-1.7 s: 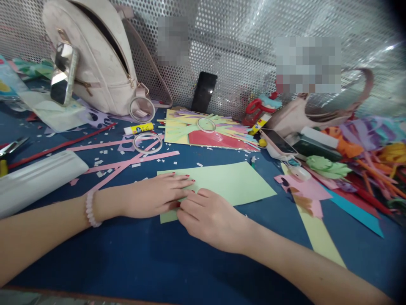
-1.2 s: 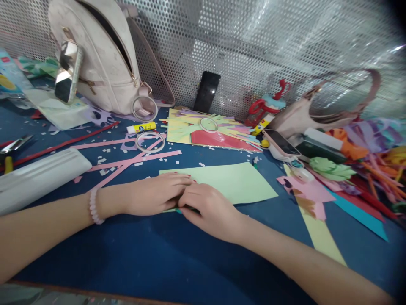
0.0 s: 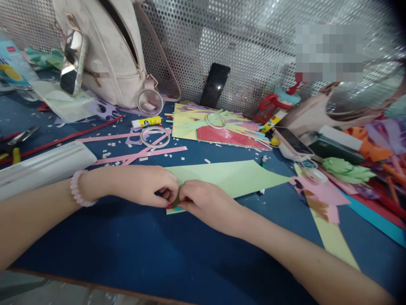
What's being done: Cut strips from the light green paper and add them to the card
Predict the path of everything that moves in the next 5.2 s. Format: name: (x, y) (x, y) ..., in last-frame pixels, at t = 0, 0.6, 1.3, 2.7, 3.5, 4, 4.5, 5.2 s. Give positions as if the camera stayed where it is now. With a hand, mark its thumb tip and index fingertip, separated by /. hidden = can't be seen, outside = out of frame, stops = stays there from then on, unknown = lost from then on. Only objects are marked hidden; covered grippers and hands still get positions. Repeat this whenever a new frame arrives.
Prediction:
right hand: (180, 203)/(182, 207) (178, 201)/(181, 205) (180, 202)/(182, 206) (182, 204)/(184, 207) (183, 204)/(184, 207) (184, 204)/(183, 208) (178, 208)/(183, 209) (179, 211)/(195, 202)

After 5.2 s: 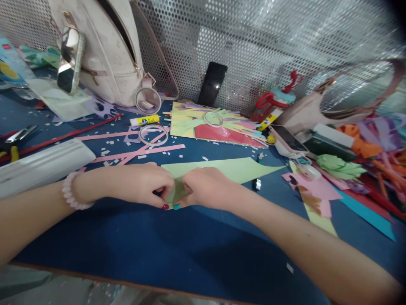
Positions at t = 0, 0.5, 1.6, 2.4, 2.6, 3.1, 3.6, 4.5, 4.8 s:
light green paper sheet: (218, 174) (204, 178) (189, 186) (189, 187) (188, 186) (189, 187) (184, 201) (220, 201) (221, 198)
left hand: (169, 205)/(160, 201) (169, 205)/(158, 201) (177, 205)/(175, 200) (177, 208)/(166, 199) (177, 210)/(166, 199) (179, 189)/(182, 171) (180, 190)/(183, 177) (185, 216)/(205, 205) (184, 215)/(204, 206)
right hand: (177, 207)/(193, 198) (196, 200)/(208, 193) (208, 205)/(211, 207) (250, 199)/(262, 194) (262, 198)/(274, 194) (256, 206)/(240, 189) (248, 193)/(234, 194) (252, 165)/(253, 153) (264, 181)/(255, 169)

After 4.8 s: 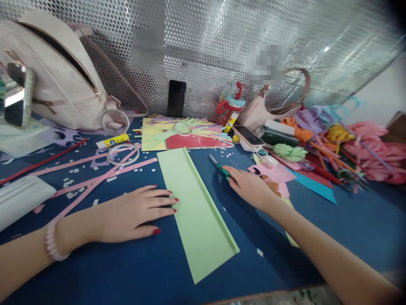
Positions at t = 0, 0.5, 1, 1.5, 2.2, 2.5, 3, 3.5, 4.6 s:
green craft knife: (223, 171) (245, 261) (254, 266) (260, 268) (260, 269) (263, 271) (266, 271) (263, 267) (262, 261)
right hand: (231, 178)/(223, 169) (282, 290)/(248, 268) (290, 296)/(256, 276) outside/(258, 277) (298, 300)/(260, 276) (301, 299)/(262, 277) (306, 297)/(267, 281) (301, 291)/(263, 275) (298, 281)/(262, 267)

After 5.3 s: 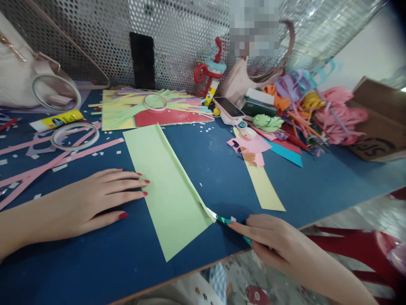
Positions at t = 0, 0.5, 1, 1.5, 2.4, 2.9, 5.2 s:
green craft knife: (226, 222) (229, 223) (225, 224) (224, 220) (213, 204) (208, 197) (212, 208)
left hand: (124, 210)/(149, 196) (127, 210)/(150, 196) (188, 231)/(199, 191) (187, 246)/(204, 208) (184, 215)/(197, 181) (181, 223)/(199, 192) unknown
right hand: (251, 234)/(222, 222) (256, 236)/(228, 228) (254, 237)/(223, 228) (249, 233)/(221, 225) (236, 214)/(211, 207) (227, 205)/(206, 200) (238, 222)/(212, 213)

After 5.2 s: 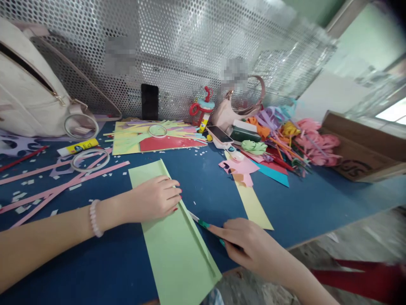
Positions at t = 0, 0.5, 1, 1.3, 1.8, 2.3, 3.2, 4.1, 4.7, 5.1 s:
light green paper sheet: hidden (170, 227) (172, 227) (172, 227) (173, 228) (175, 228) (175, 229) (173, 227) (169, 218) (169, 218)
green craft knife: (206, 225) (204, 223) (197, 211) (193, 204) (191, 201) (182, 187) (179, 180) (182, 164) (181, 158) (181, 158)
thin light green paper strip: hidden hidden hidden hidden hidden hidden hidden (193, 226) (166, 185) (161, 141)
right hand: (228, 238)/(205, 230) (226, 235)/(203, 228) (215, 222)/(197, 215) (210, 214)/(193, 208) (208, 212)/(192, 206) (197, 196)/(183, 190) (191, 187)/(179, 182) (189, 169)/(182, 161) (182, 191)/(174, 184) (190, 142)/(183, 138)

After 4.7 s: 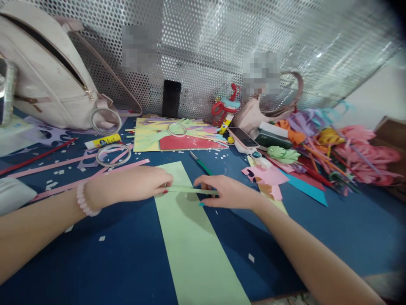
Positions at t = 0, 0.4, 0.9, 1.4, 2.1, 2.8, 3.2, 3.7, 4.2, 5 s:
thin light green paper strip: (187, 190) (183, 141) (163, 118) (161, 133) stops
thin tape roll: (177, 129) (177, 129) (175, 127) (185, 126) (207, 112) (175, 121) (174, 125) stops
left hand: (168, 187)/(162, 191) (153, 148)/(155, 151) (141, 142)/(141, 141) (136, 140)/(139, 141) (134, 140)/(137, 141) (136, 138)/(139, 137) (138, 139)/(140, 135) (139, 139)/(140, 134) (137, 139)/(139, 133) (136, 140)/(141, 137)
right hand: (203, 198)/(195, 189) (214, 145)/(207, 139) (177, 132)/(177, 131) (180, 137)/(182, 135) (200, 128)/(197, 122) (182, 136)/(175, 136) (181, 138)/(175, 138) stops

